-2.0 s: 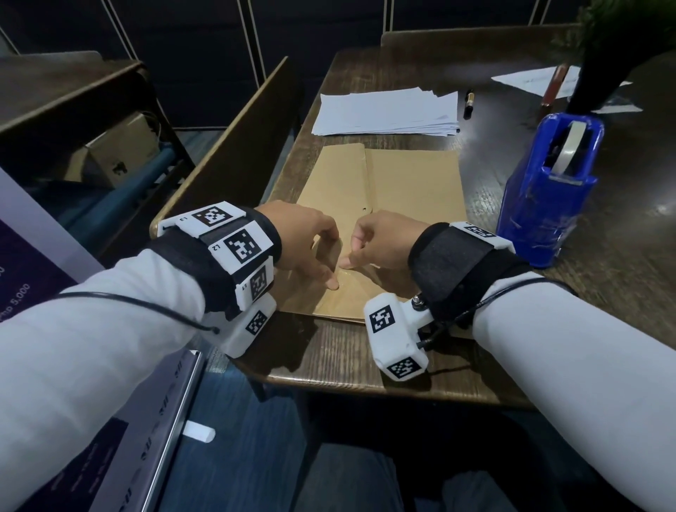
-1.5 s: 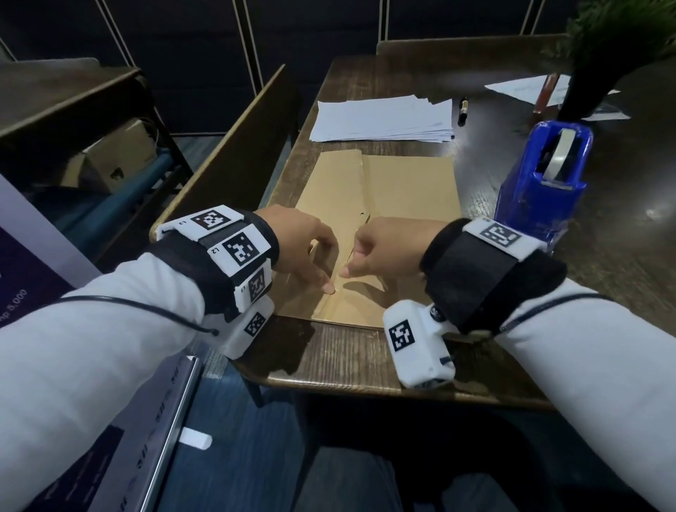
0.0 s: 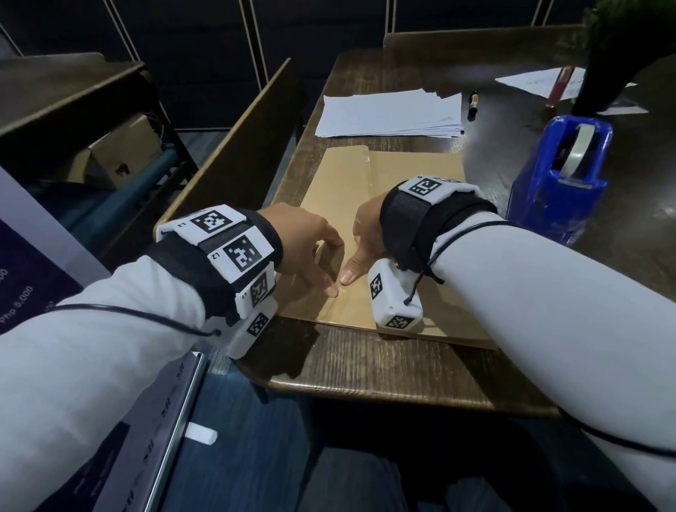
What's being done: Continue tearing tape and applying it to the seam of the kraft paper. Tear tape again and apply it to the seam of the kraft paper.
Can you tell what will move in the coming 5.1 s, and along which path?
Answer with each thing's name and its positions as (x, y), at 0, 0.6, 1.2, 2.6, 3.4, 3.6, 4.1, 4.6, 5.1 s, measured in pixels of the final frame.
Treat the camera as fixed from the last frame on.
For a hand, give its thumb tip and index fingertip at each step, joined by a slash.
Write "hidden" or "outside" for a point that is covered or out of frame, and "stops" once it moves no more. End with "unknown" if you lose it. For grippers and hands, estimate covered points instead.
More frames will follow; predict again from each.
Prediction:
left hand: (340, 298)/(339, 248) (336, 300)/(340, 248) (337, 301)/(341, 246) (438, 147)/(436, 157) (570, 153)/(549, 183) (568, 160)/(537, 184) (615, 153)/(558, 183) (629, 133)/(560, 161) (582, 178)/(569, 191)
right hand: (336, 283)/(372, 255) (327, 281)/(373, 261) (350, 262)/(371, 251) (543, 123)/(529, 133) (596, 112)/(570, 147) (594, 113)/(586, 135) (590, 122)/(596, 113) (609, 111)/(598, 110) (607, 109)/(588, 115)

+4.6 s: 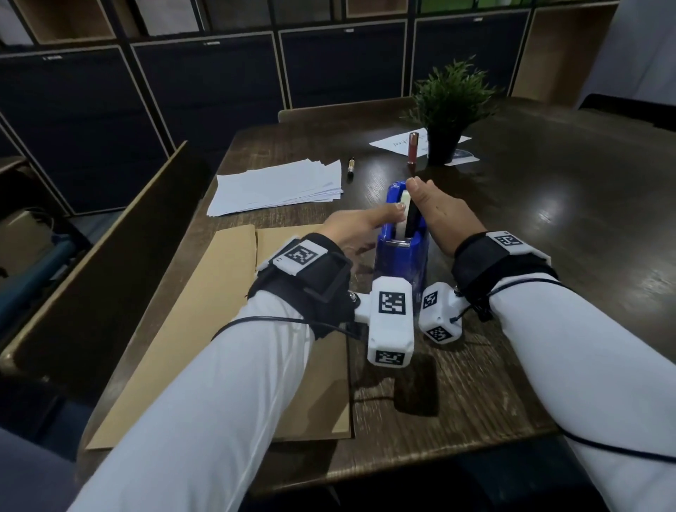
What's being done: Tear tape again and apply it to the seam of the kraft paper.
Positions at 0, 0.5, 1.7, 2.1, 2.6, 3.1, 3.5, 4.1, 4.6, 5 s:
strip of clear tape: hidden (402, 235) (393, 255) (392, 255) (362, 246) (298, 221) (261, 222) (257, 227) (240, 286) (228, 340)
left hand: (417, 205)/(394, 222) (400, 240)/(395, 250) (395, 259)/(390, 273) (392, 260)/(387, 274) (369, 248)/(368, 268) (258, 219)/(303, 243) (236, 222)/(281, 247) (192, 302)/(205, 311) (201, 345)/(213, 339) (204, 358)/(215, 339)
right hand: (411, 184)/(413, 179) (408, 183)/(407, 183) (401, 189)/(403, 192) (400, 188)/(403, 195) (397, 178)/(408, 181) (316, 211)/(310, 224) (267, 216)/(274, 227) (261, 221)/(263, 219) (241, 276)/(239, 273) (228, 333)/(227, 330)

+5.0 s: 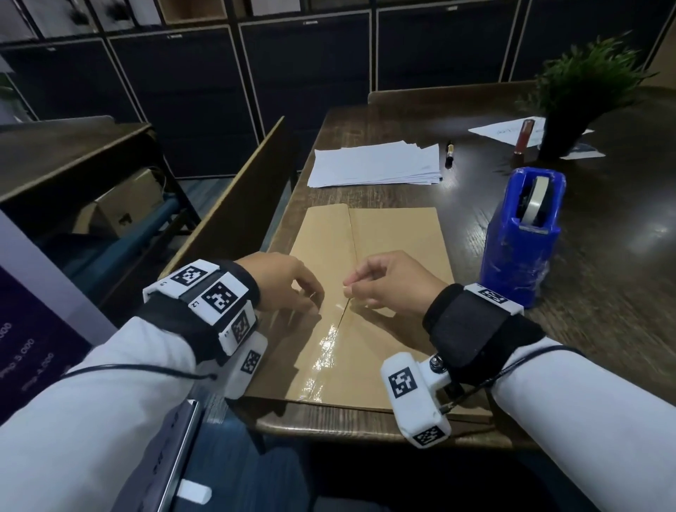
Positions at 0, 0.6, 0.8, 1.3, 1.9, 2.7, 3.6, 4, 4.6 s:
strip of clear tape: (345, 298) (339, 311) stops
left hand: (321, 310)/(326, 297) (329, 310)/(326, 300) (330, 310)/(326, 298) (334, 320)/(325, 300) (343, 326)/(320, 298) stops
right hand: (345, 292)/(346, 288) (339, 302)/(338, 298) (341, 304)/(339, 298) (347, 302)/(343, 300) (343, 304)/(340, 301) (339, 297)/(341, 301) (342, 302)/(345, 304) (343, 300)/(343, 304) (342, 306)/(362, 285)

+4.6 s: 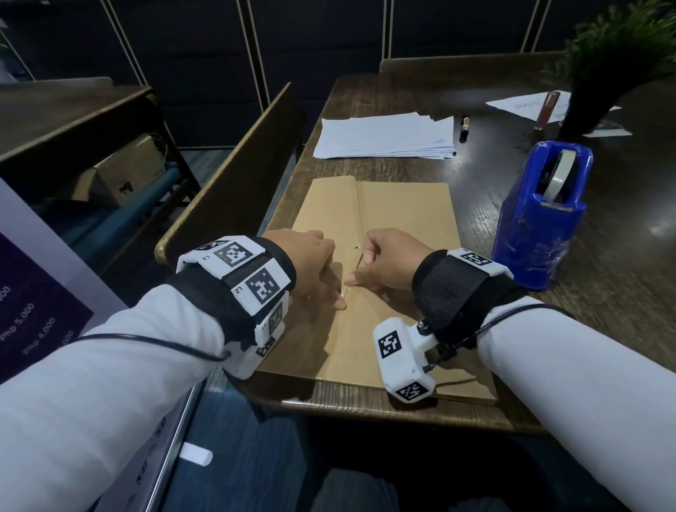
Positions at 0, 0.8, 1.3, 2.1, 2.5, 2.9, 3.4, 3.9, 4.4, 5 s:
left hand: (347, 304)/(325, 268) (348, 306)/(324, 267) (349, 306)/(326, 266) (339, 304)/(325, 266) (344, 307)/(327, 267) (332, 304)/(325, 266) (343, 309)/(325, 267) (341, 311)/(323, 269) (342, 312)/(327, 268) (345, 306)/(331, 265)
right hand: (346, 281)/(368, 260) (341, 285)/(367, 275) (335, 289)/(373, 282) (326, 298)/(373, 276) (337, 288)/(372, 270) (335, 294)/(378, 277) (341, 284)/(381, 266) (334, 297)/(375, 277) (344, 262)/(364, 239) (335, 294)/(369, 256)

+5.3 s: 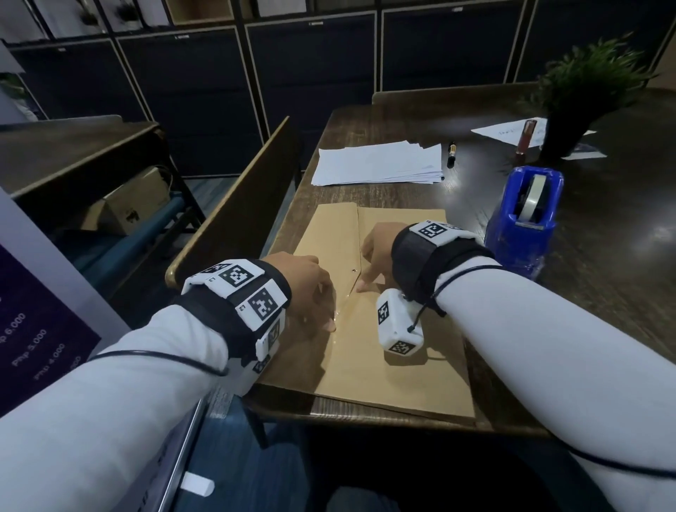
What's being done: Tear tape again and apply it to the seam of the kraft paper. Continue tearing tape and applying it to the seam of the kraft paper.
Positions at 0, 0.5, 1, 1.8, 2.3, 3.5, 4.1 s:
left hand: (336, 328)/(330, 289) (348, 263)/(336, 249) (465, 191)/(459, 208) (518, 201)/(510, 228) (533, 198)/(523, 221) (543, 227)/(522, 244) (531, 232)/(524, 250)
right hand: (345, 294)/(373, 269) (428, 202)/(437, 194) (515, 168)/(530, 191) (539, 151)/(538, 174) (542, 156)/(548, 170) (549, 152)/(548, 174) (548, 154)/(547, 168)

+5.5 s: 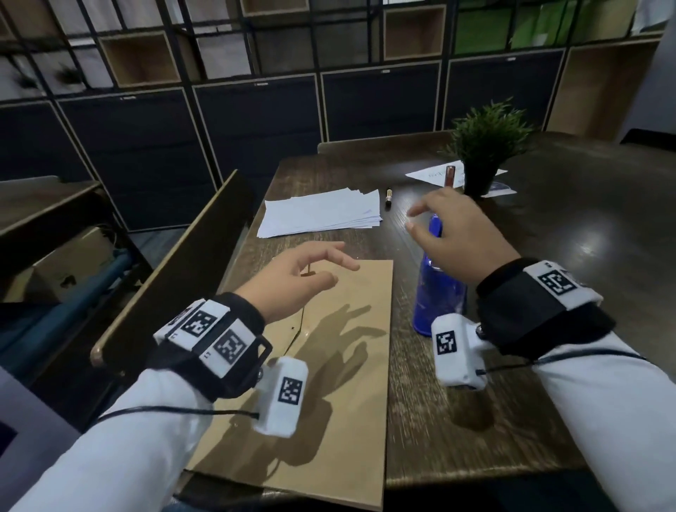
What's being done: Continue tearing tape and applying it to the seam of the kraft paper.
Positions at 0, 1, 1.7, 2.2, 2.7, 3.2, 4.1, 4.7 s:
strip of clear tape: (355, 267) (326, 264) (297, 266) (303, 300) (298, 334) (280, 358) (281, 363) (278, 369)
left hand: (335, 278)/(358, 270) (306, 283)/(331, 270) (277, 288)/(303, 268) (268, 323)/(282, 321) (258, 347)/(272, 343) (256, 365)/(270, 348) (263, 371)/(272, 357) (265, 372)/(272, 359)
right hand: (408, 221)/(409, 212) (318, 258)/(329, 259) (297, 254)/(296, 262) (299, 287)/(308, 293) (296, 321)/(302, 322) (275, 344)/(283, 344) (280, 351)/(284, 343) (278, 358)/(281, 351)

